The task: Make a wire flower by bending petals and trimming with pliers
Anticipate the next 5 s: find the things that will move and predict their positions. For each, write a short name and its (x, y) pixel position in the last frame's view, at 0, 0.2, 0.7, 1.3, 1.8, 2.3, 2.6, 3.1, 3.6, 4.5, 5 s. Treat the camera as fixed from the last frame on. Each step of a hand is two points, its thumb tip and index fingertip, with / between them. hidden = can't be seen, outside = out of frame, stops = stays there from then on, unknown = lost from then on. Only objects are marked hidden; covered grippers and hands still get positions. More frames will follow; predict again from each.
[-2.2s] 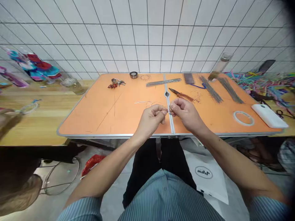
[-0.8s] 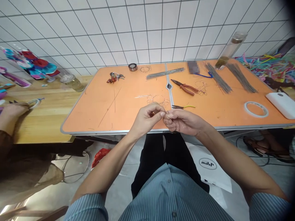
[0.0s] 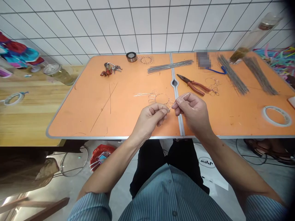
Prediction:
yellow-handled pliers: (197, 111) (197, 111) (197, 111) (197, 111) (197, 111) (197, 111) (197, 111) (197, 111) (197, 111) (190, 109) (170, 80)
short thin wire piece: (173, 106) (172, 104) (169, 108) (165, 109) (165, 116) (169, 112) (168, 111) (169, 112) (165, 116) (157, 87) (161, 67)
left hand: (168, 109)/(168, 113) (168, 110)/(167, 110) (168, 107)/(166, 110) (167, 108)/(163, 113) (170, 112)/(164, 117) (163, 115)/(167, 118) (163, 115)/(167, 118) (163, 115)/(167, 120) (159, 122)/(162, 125) (157, 92)/(157, 91) (166, 66)/(164, 73)
right hand: (176, 98)/(178, 104) (177, 98)/(177, 103) (175, 117)/(169, 116) (178, 114)/(168, 111) (170, 108)/(168, 108) (171, 111)/(171, 113) (170, 107)/(171, 112) (170, 109)/(172, 113) (169, 113)/(171, 118) (196, 108)/(196, 112) (173, 83)/(175, 84)

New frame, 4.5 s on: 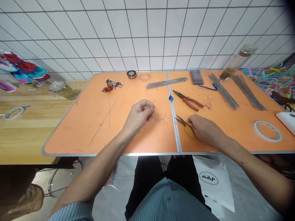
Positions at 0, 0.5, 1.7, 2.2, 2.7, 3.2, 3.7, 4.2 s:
yellow-handled pliers: (185, 124) (164, 98) (169, 98) (169, 101) stops
short thin wire piece: (154, 106) (157, 89) (155, 90) (158, 95) stops
left hand: (153, 111)/(154, 109) (162, 88)/(160, 93) (155, 94)/(155, 95) (156, 97)/(158, 98) (159, 99)/(159, 99) (159, 94)/(158, 97) (158, 96)/(159, 98) (158, 97)/(158, 99)
right hand: (191, 123)/(191, 127) (168, 101)/(170, 102) (168, 99)/(165, 108) (168, 103)/(169, 106) (168, 103)/(171, 107) (168, 104)/(172, 111) stops

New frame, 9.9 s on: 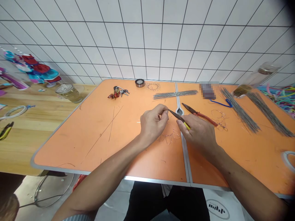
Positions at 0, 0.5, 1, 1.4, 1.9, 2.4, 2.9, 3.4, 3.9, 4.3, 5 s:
yellow-handled pliers: (182, 120) (182, 120) (183, 121) (183, 121) (181, 121) (195, 130) (198, 135) (202, 140) (205, 146) stops
short thin wire piece: (168, 110) (168, 110) (168, 112) (168, 112) (167, 111) (163, 106) (172, 114) (171, 120) (175, 122) (174, 122) (169, 116)
left hand: (165, 112)/(167, 115) (162, 113)/(167, 115) (163, 113)/(166, 115) (162, 114)/(166, 116) (161, 113)/(165, 116) (160, 108)/(162, 110) (169, 114)/(170, 118) (170, 121)/(170, 126) (172, 124)/(172, 128) (172, 123)/(173, 128) (158, 120)/(159, 121)
right hand: (180, 120)/(183, 127) (182, 120)/(185, 128) (181, 121)/(183, 126) (181, 121)/(185, 128) (180, 121)/(183, 127) (192, 131)/(196, 135) (182, 122)/(179, 118) (174, 119)/(175, 122) (176, 122)/(179, 125) (177, 122)/(177, 124) (174, 120)/(174, 121)

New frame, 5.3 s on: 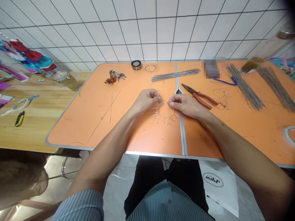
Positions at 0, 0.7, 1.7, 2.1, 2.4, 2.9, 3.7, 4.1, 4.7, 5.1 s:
wire flower frame with looped petals: (165, 112) (163, 105) (163, 108) (163, 106) (167, 111) (166, 117) (165, 112) stops
short thin wire piece: (168, 103) (171, 95) (169, 97) (172, 95) (164, 92) (169, 100) (172, 96) (171, 96) (171, 95) (169, 97)
left hand: (161, 99)/(160, 100) (165, 97)/(162, 96) (166, 97)/(162, 99) (164, 96)/(160, 98) (168, 98)/(166, 99) (171, 108)/(169, 108) (166, 99)/(165, 102) stops
right hand: (168, 105)/(170, 106) (170, 93)/(173, 96) (168, 97)/(171, 98) (172, 93)/(174, 95) (164, 103)/(166, 104) (167, 99)/(170, 100) (175, 87)/(181, 91) (174, 88)/(178, 90) (177, 87)/(182, 90) (175, 94)/(175, 95)

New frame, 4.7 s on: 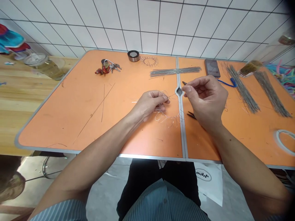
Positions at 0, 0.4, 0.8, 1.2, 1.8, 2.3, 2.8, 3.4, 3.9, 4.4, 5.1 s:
wire flower frame with looped petals: (166, 113) (165, 112) (165, 113) (165, 112) (165, 113) (166, 113) (166, 113) (169, 120) (171, 124) (170, 122) (166, 111)
short thin wire piece: (176, 93) (173, 96) (173, 95) (172, 97) (172, 100) (172, 99) (172, 99) (176, 98) (176, 98) (174, 101) (165, 95)
left hand: (169, 98)/(166, 100) (169, 98)/(167, 100) (168, 99)/(167, 100) (170, 99)/(167, 101) (170, 100)/(167, 102) (170, 101)/(168, 102) (171, 101)/(168, 102) (175, 109)/(176, 106) (179, 106)/(175, 110) (180, 105)/(173, 108) (168, 93)/(164, 97)
right hand: (184, 85)/(190, 89) (180, 92)/(180, 94) (181, 93)/(180, 94) (178, 95)/(177, 97) (178, 96)/(178, 100) (179, 95)/(179, 99) (178, 95)/(178, 99) (177, 91)/(180, 93) (174, 90)/(178, 92) (172, 96)/(176, 96) (168, 101)/(170, 104)

